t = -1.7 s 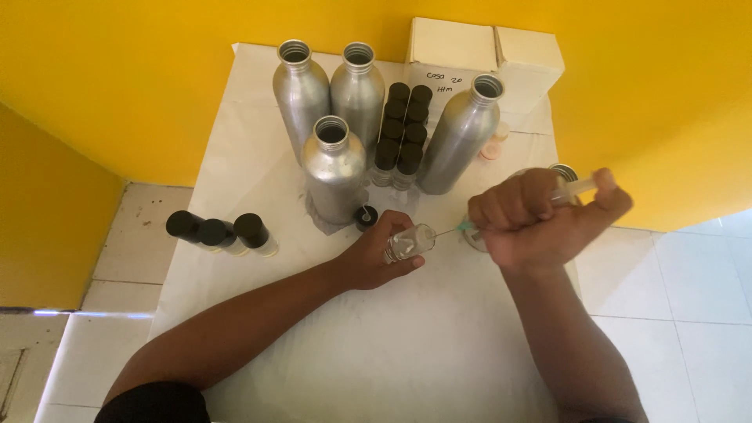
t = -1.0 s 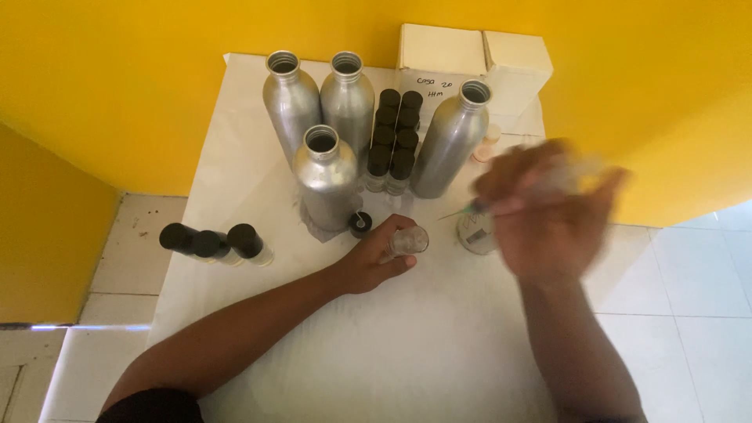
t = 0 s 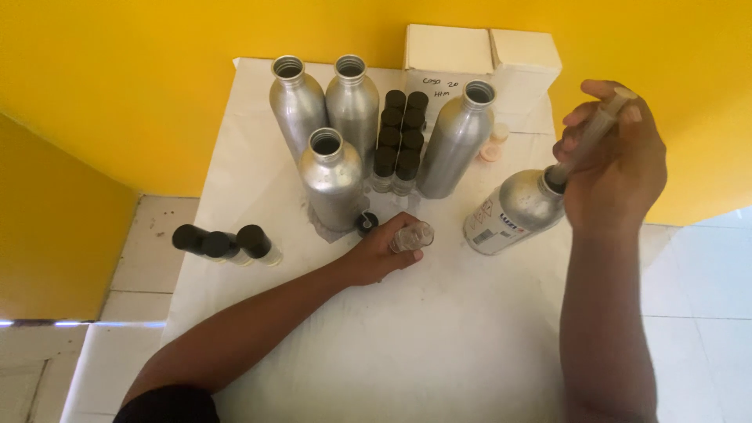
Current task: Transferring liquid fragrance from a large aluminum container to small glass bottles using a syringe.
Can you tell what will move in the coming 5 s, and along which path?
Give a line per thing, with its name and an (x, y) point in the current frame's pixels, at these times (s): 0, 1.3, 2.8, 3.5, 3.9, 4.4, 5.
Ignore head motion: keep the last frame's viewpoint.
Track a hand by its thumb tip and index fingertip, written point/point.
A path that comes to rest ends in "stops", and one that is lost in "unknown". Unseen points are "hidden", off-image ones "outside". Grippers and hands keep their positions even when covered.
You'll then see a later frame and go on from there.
clear syringe with green needle hub: (591, 135) (596, 135) (486, 329) (388, 330) (395, 321) stops
right hand: (636, 110)/(593, 89) (634, 116)/(600, 104) (434, 355)/(436, 363) (341, 397)/(365, 377) (357, 400)/(372, 375) (371, 397)/(382, 387) (368, 387)/(382, 385)

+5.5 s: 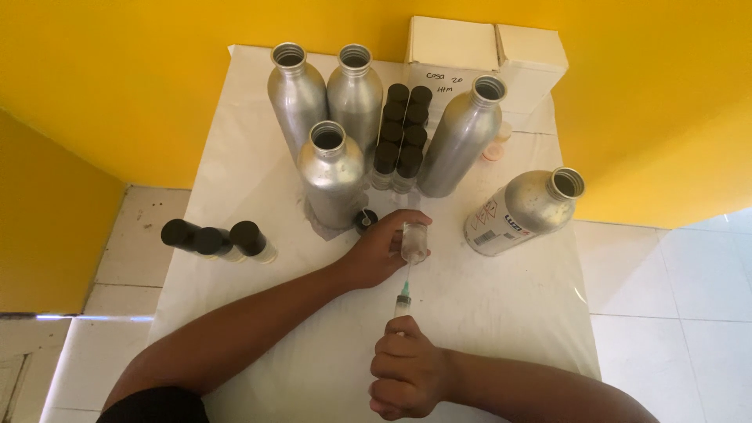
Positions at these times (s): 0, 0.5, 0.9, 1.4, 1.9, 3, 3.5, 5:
clear syringe with green needle hub: (401, 329) (427, 336) (437, 314) (737, 190) (626, 150) (618, 141) (623, 143) (624, 146)
small uncapped clear glass bottle: (414, 242) (409, 229) (402, 231) (404, 232) (409, 237) (414, 237) (411, 236) (410, 229)
left hand: (419, 261)/(426, 223) (410, 237)/(424, 225) (389, 219)/(416, 228) (400, 230)/(417, 233) (409, 243)/(422, 238) (416, 261)/(427, 245) (414, 261)/(424, 244) (415, 259)/(425, 237)
right hand: (368, 394)/(385, 392) (412, 394)/(420, 398) (402, 355)/(401, 355) outside (660, 128)/(666, 114) (658, 111)/(626, 109) (669, 125)/(643, 118) (672, 129)/(638, 114)

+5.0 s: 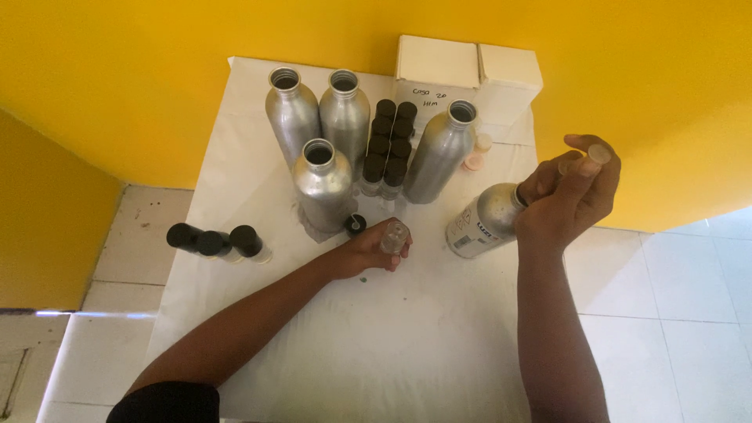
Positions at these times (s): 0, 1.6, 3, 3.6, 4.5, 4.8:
clear syringe with green needle hub: (565, 173) (526, 293) (398, 321) (390, 327) (390, 343) (389, 336)
left hand: (398, 264)/(407, 244) (412, 257)/(416, 235) (397, 248)/(409, 217) (406, 246)/(409, 229) (399, 254)/(414, 224) (397, 260)/(412, 220)
right hand: (600, 162)/(577, 146) (542, 333)/(534, 297) (369, 381)/(376, 336) (362, 342)/(369, 347) (361, 394)/(377, 353) (373, 382)/(379, 347)

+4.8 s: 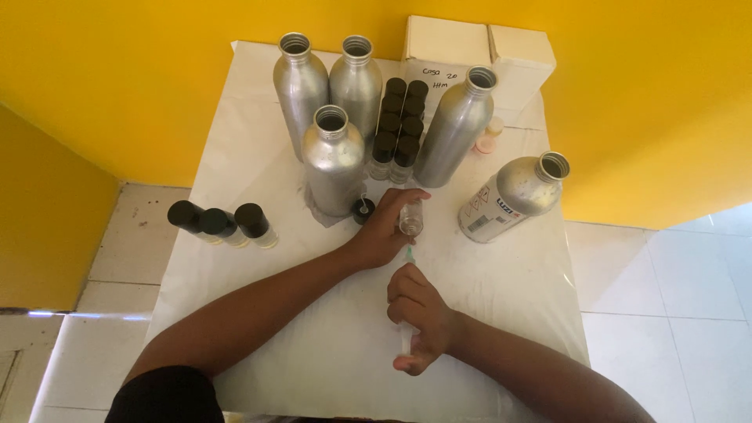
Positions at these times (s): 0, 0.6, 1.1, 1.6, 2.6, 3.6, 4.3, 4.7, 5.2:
clear syringe with green needle hub: (407, 311) (404, 312) (402, 304) (403, 307) (406, 295) (416, 286) (704, 174) (684, 138) (609, 123)
small uncapped clear glass bottle: (410, 219) (410, 219) (412, 220) (412, 219) (412, 223) (423, 228) (416, 213) stops
left hand: (409, 241)/(426, 197) (409, 240)/(422, 197) (410, 238)/(425, 201) (410, 237)/(425, 201) (411, 237)/(426, 202) (422, 242)/(433, 213) (423, 226)/(425, 216) (427, 232)/(426, 224) (425, 231)/(427, 224)
right hand: (392, 358)/(396, 325) (382, 362)/(396, 326) (372, 348)/(389, 328) (372, 359)/(393, 329) (383, 339)/(396, 326) (404, 318)/(398, 289) (726, 204)/(709, 219) outside/(743, 87) (650, 89)/(619, 79)

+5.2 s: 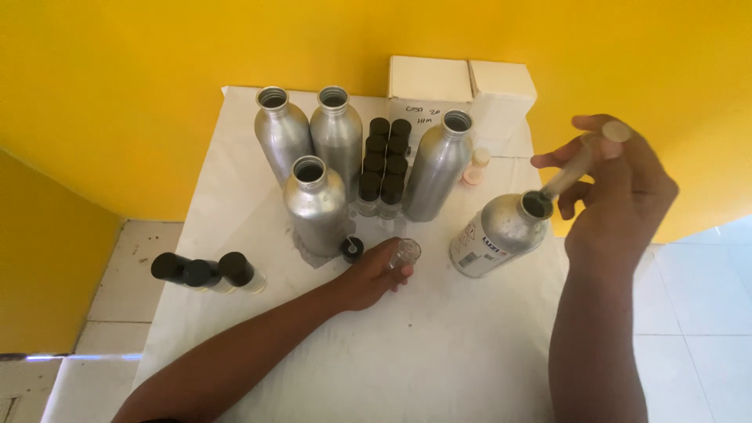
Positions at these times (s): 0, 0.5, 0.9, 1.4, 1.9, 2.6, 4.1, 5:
clear syringe with green needle hub: (576, 168) (559, 173) (556, 179) (557, 165) (551, 164) (563, 166) (567, 165) (590, 175)
small uncapped clear glass bottle: (403, 255) (404, 254) (404, 255) (406, 262) (407, 262) (412, 269) (405, 253) (402, 243)
left hand: (410, 269)/(414, 260) (408, 262)/(408, 254) (406, 265)/(412, 258) (413, 270)/(411, 272) (412, 270)/(410, 272) (421, 282)/(424, 269) (417, 257)/(417, 223) (408, 251)/(417, 234)
right hand: (611, 137)/(582, 125) (591, 139)/(565, 134) (591, 142)/(556, 145) (578, 142)/(556, 142) (569, 136)/(546, 143) (593, 143)/(565, 140) (596, 147)/(573, 134) (631, 165)/(603, 140)

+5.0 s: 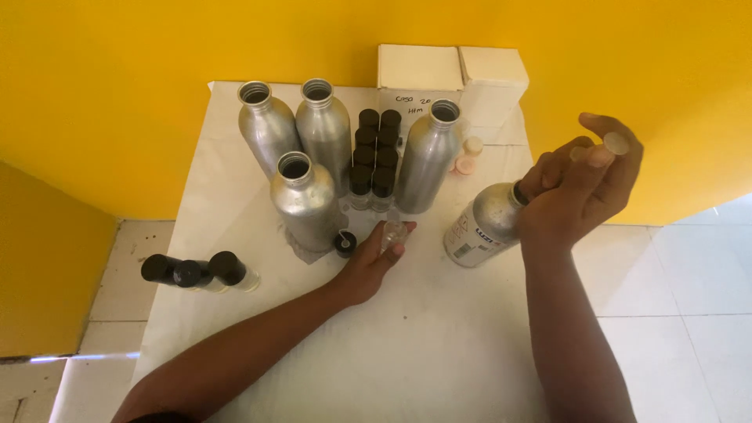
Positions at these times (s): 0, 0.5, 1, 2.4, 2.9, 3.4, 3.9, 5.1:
clear syringe with green needle hub: (576, 162) (566, 163) (566, 159) (545, 155) (539, 154) (572, 153) (464, 309) (373, 338)
small uncapped clear glass bottle: (394, 236) (402, 258) (392, 240) (393, 251) stops
left hand: (401, 244)/(410, 227) (418, 272)/(413, 243) (404, 251)/(399, 225) outside (407, 292)/(429, 263) (397, 266)/(396, 218) (397, 253)/(400, 221) (385, 260)/(405, 236)
right hand: (615, 152)/(588, 127) (602, 159)/(583, 126) (598, 152)/(577, 127) (575, 135)/(545, 116) (548, 141)/(547, 128) (552, 153)/(599, 99) (428, 285)/(434, 297) (340, 384)/(366, 359)

